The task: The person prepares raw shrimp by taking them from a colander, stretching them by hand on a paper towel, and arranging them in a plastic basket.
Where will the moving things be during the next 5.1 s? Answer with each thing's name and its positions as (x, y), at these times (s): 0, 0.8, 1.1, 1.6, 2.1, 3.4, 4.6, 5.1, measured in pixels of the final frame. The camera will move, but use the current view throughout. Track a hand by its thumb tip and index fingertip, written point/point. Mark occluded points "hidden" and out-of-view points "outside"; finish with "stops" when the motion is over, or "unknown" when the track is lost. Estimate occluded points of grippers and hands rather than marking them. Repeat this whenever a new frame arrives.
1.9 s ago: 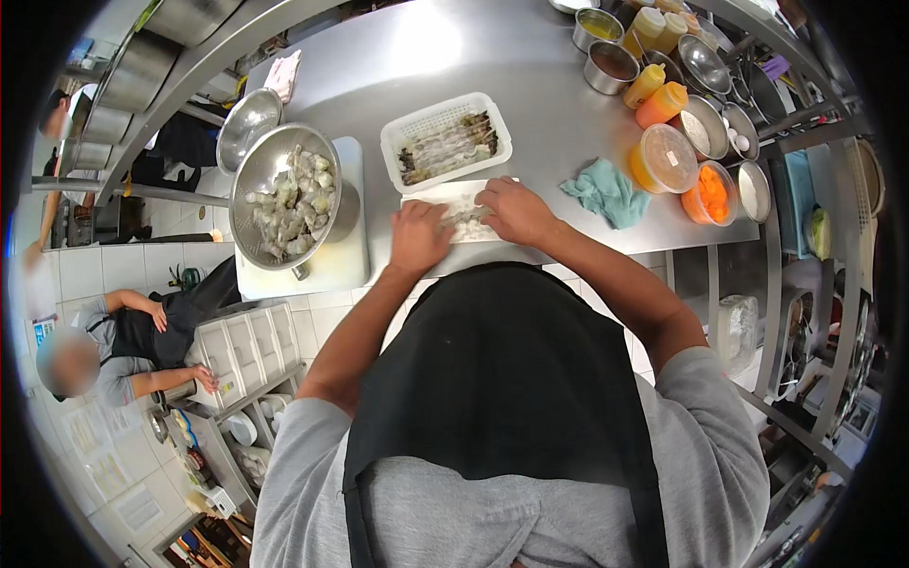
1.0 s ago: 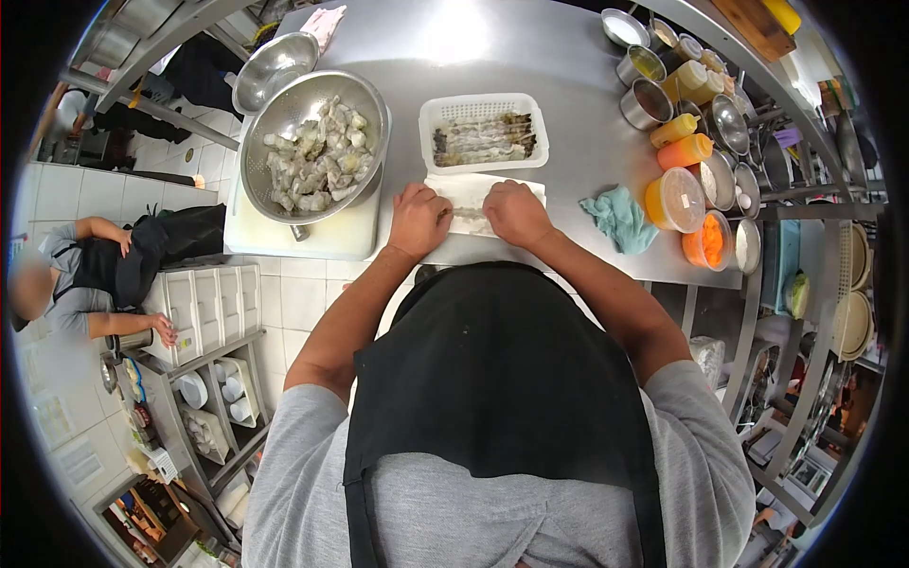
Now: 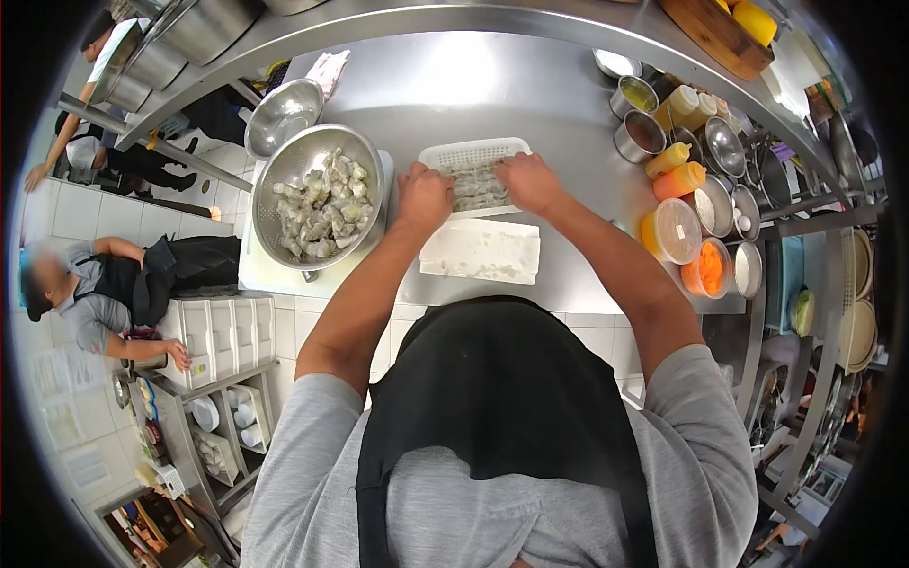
raw peeled shrimp: hidden hidden hidden hidden hidden (468, 209) (489, 254) (474, 252)
left hand: (445, 193)/(450, 188) (444, 231)/(452, 215) (343, 211)/(339, 190) (235, 204)/(231, 186) (321, 186)/(312, 174) (451, 218)/(457, 204) (487, 259)/(490, 252) (471, 255)/(472, 253)
right hand: (513, 183)/(503, 177) (488, 188)/(465, 186) (501, 161)/(484, 155) (450, 195)/(446, 190) (454, 193)/(453, 181) (472, 229)/(463, 208) (501, 262)/(502, 256) (482, 259)/(484, 255)

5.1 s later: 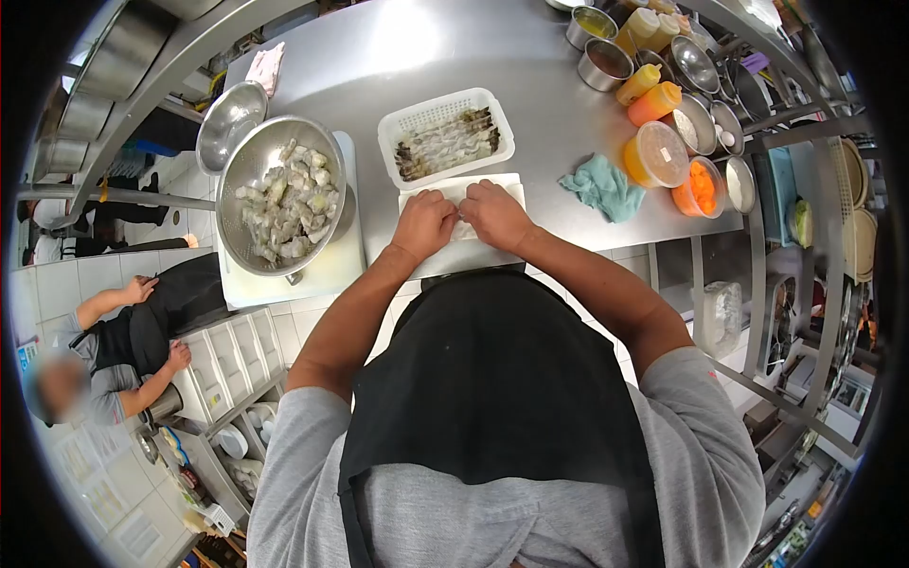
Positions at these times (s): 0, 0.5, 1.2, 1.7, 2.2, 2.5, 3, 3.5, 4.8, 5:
raw peeled shrimp: (456, 213) (466, 213) (472, 211) (470, 209) (450, 211) (447, 211) (437, 217) (434, 216) (467, 216) (471, 211)
left hand: (453, 217)/(453, 215) (460, 218)/(460, 214) (466, 219)/(465, 211) (467, 215)/(467, 208) (446, 216)/(444, 212) (442, 217)/(441, 214) (431, 224)/(430, 220) (428, 221)/(429, 221) (486, 213)/(482, 210) (467, 214)/(466, 208)
right hand: (466, 219)/(467, 214) (473, 219)/(472, 212) (481, 217)/(480, 210) (479, 215)/(479, 211) (455, 219)/(457, 209) (452, 219)/(455, 214) (446, 224)/(448, 218) (442, 220)/(444, 220) (493, 208)/(496, 205) (496, 212)/(494, 206)

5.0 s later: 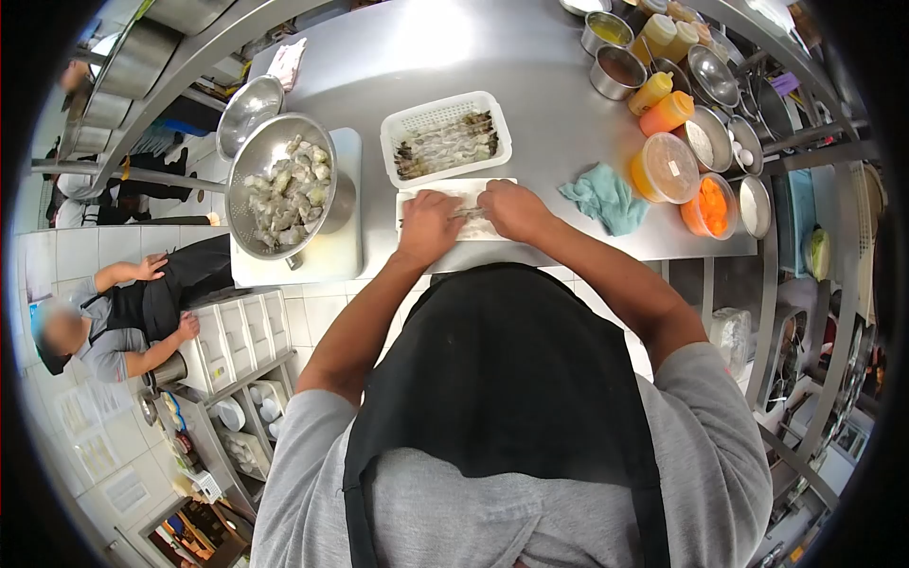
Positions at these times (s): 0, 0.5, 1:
raw peeled shrimp: (464, 213) (438, 218) (447, 217)
left hand: (460, 216)/(460, 210) (422, 225)/(424, 220) (422, 227)/(421, 222)
right hand: (489, 215)/(488, 209) (459, 216)/(459, 213) (479, 221)/(473, 212)

